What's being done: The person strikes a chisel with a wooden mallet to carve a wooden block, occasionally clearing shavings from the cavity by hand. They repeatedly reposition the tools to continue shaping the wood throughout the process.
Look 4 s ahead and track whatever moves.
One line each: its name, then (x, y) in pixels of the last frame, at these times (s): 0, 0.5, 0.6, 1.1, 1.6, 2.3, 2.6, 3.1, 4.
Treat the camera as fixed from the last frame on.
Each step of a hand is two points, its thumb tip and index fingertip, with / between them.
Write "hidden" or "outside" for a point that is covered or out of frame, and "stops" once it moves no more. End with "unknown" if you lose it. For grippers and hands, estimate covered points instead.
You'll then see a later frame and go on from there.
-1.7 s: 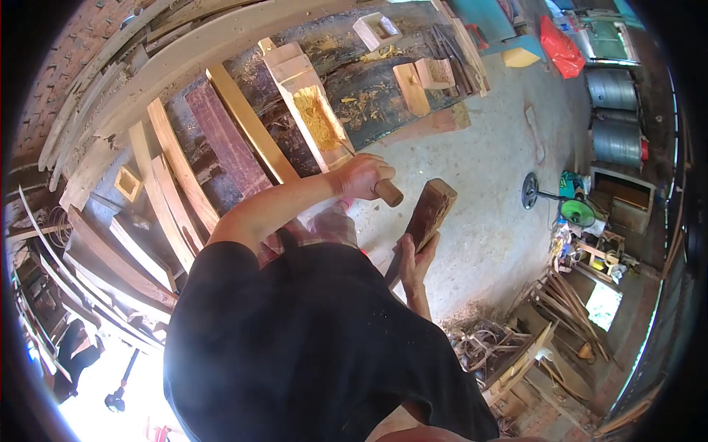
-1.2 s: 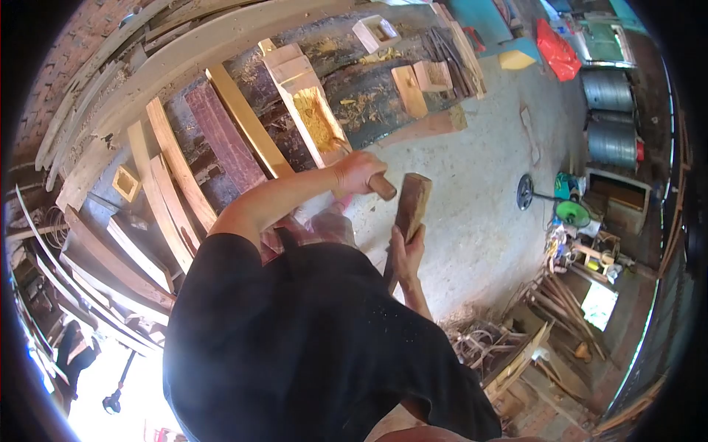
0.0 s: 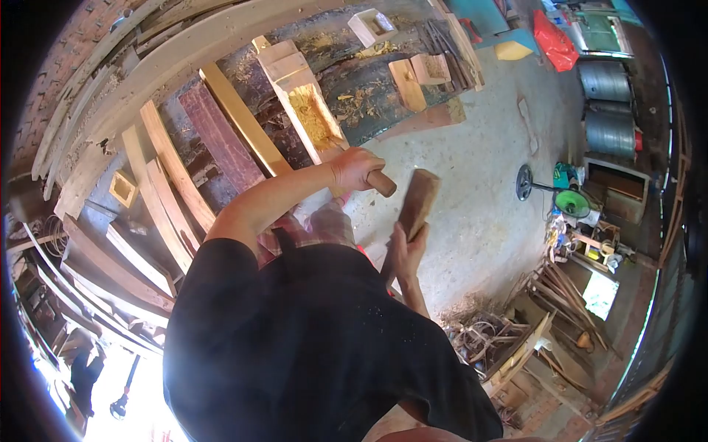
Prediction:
wooden-handled chisel: (378, 181) (378, 182) (375, 186) (374, 174) (375, 166) (371, 185) (382, 178) (371, 177) (373, 181)
dark wooden mallet: (412, 214) (402, 215) (419, 216) (423, 234) (425, 211) (394, 211) (419, 225) (420, 221) (403, 221)
right hand: (397, 223)/(409, 221) (391, 229)/(402, 226) (404, 225)/(416, 223) (401, 241)/(416, 226) (394, 239)/(404, 233) (366, 233)/(373, 228) (388, 243)/(398, 238) (384, 238)/(387, 237) (379, 239)/(384, 237)

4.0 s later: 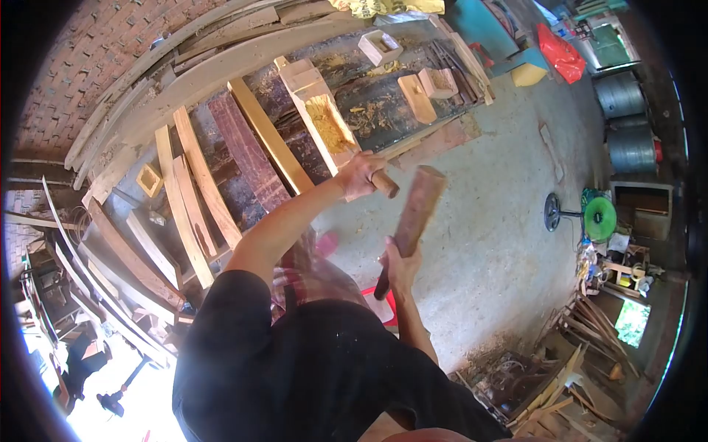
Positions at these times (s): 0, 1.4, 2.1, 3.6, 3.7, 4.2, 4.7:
dark wooden mallet: (413, 220) (429, 229) (417, 220) (401, 221) (403, 216) (430, 223) (416, 221)
right hand: (387, 238)/(394, 239) (398, 250)/(411, 244) (391, 243)/(403, 237) (384, 246)/(402, 235) (380, 242)/(396, 232) (404, 246)/(415, 243) (387, 246)/(401, 241)

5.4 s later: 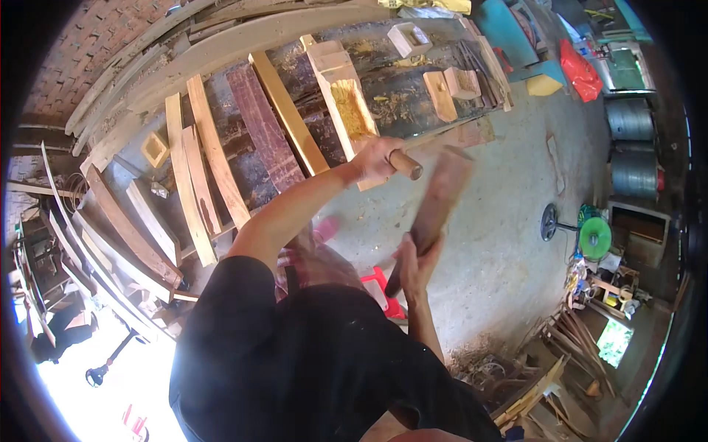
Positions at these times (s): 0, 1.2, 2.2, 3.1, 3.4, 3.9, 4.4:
wooden-handled chisel: (400, 161) (396, 160) (393, 147) (395, 151) (401, 165) (317, 172) (260, 167)
dark wooden mallet: (436, 208) (457, 209) (416, 201) (417, 203) (454, 204) (396, 127) (385, 117)
left hand: (396, 164)/(400, 156) (389, 163)/(393, 154) (397, 153)/(393, 145) (399, 152)/(394, 145) (397, 161)/(398, 153) (331, 173)/(324, 162) (271, 167)/(262, 161)
right hand: (402, 238)/(415, 230) (420, 236)/(439, 230) (399, 227)/(415, 217) (396, 230)/(410, 226) (420, 229)/(437, 226) (391, 144)/(406, 135) (647, 275)/(649, 300)

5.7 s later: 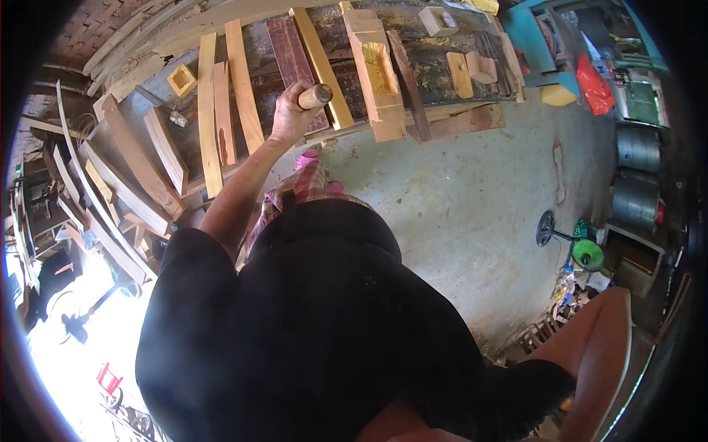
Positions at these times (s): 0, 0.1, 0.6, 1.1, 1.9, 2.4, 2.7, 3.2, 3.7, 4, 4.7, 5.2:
wooden-handled chisel: (311, 98) (316, 93) (308, 78) (389, 104) (419, 114) (403, 116) (397, 108) (398, 97) (412, 84) (403, 77) (401, 115) (392, 115)
dark wooden mallet: (408, 83) (408, 83) (408, 83) (408, 83) (409, 76) (473, 130) (421, 143) (450, 158) (440, 150) (430, 144) (432, 165) (408, 148)
left hand: (325, 102)/(316, 94) (329, 96)/(319, 90) (319, 82)/(311, 73) (394, 107)/(393, 90) (412, 116)/(423, 102) (392, 114)/(404, 106) (391, 108)/(401, 98) (396, 100)/(403, 91) (416, 89)/(415, 78) (400, 81)/(405, 73) (394, 114)/(407, 106) (387, 113)/(402, 102)
right hand: (617, 328)/(615, 336) (624, 329)/(624, 335) (647, 278)/(647, 284) (509, 76)/(505, 66) (409, 113)/(417, 112) (432, 150)/(439, 151) (394, 169)/(396, 177) (406, 176)/(406, 186) (409, 172)/(420, 170) (404, 173)/(414, 172) (407, 182)/(427, 177) (383, 168)/(395, 168)

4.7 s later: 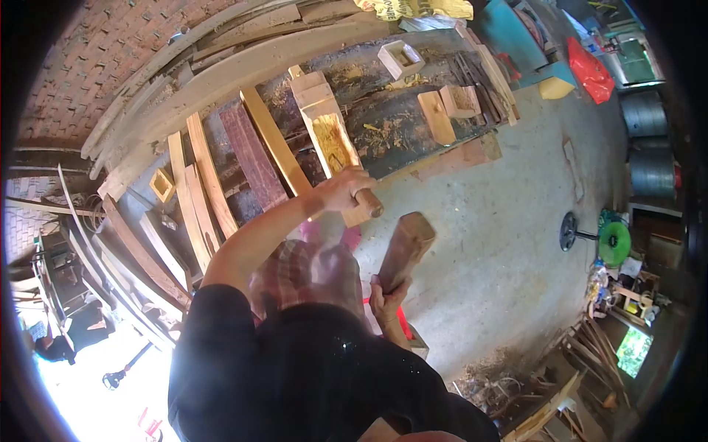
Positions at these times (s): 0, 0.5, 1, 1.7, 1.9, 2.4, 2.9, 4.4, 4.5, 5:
wooden-handled chisel: (366, 200) (357, 201) (354, 193) (361, 209) (360, 208) (373, 193) (376, 192) (381, 188) (378, 186) (370, 186)
dark wooden mallet: (400, 259) (377, 236) (392, 271) (373, 275) (383, 262) (386, 257) (386, 244) (392, 247) (391, 238) (396, 237)
left hand: (359, 199)/(370, 189) (353, 198)/(365, 185) (348, 197)/(363, 185) (353, 209)/(369, 199) (350, 207)/(368, 197) (367, 190)/(373, 184) (367, 190)/(373, 184) (373, 188)/(379, 181) (375, 181)/(377, 174) (360, 187)/(367, 176)
right hand: (380, 275)/(399, 267) (358, 258)/(372, 253) (349, 267)/(373, 264) (340, 277)/(359, 276) (349, 272)/(369, 270) (357, 264)/(375, 261) (361, 260)/(372, 259) (371, 273)/(391, 268) (366, 264)/(379, 258) (372, 257)/(386, 255)

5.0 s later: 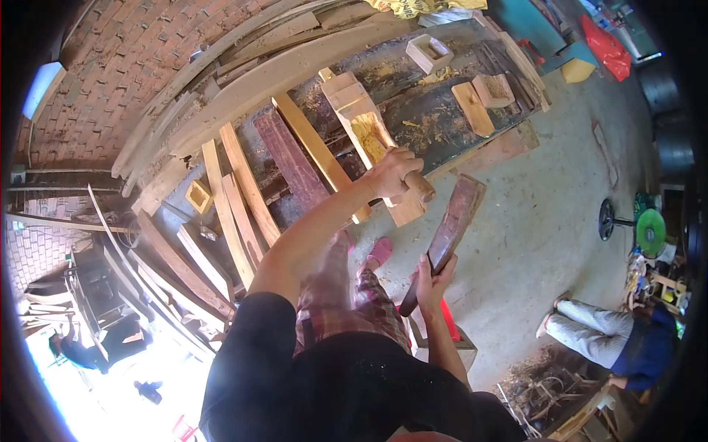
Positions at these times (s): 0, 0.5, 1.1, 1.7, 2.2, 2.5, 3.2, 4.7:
wooden-handled chisel: (416, 182) (412, 181) (397, 173) (358, 193) (276, 211) (258, 213) (253, 213) (311, 212)
dark wooden mallet: (448, 233) (439, 225) (427, 224) (438, 170) (430, 144) (430, 144) (430, 144) (427, 137)
left hand: (406, 184)/(412, 172) (405, 181)/(408, 169) (383, 172)/(395, 157) (362, 195)/(363, 179) (292, 205)/(278, 202) (276, 208)/(266, 206) (269, 209)/(262, 203) (331, 216)/(321, 201)
right hand: (424, 256)/(437, 252) (413, 254)/(429, 250) (403, 254)/(418, 249) (430, 192)/(446, 186) (369, 191)/(395, 155) (380, 182)/(394, 162) (419, 156)/(362, 159) (424, 172)/(449, 160)

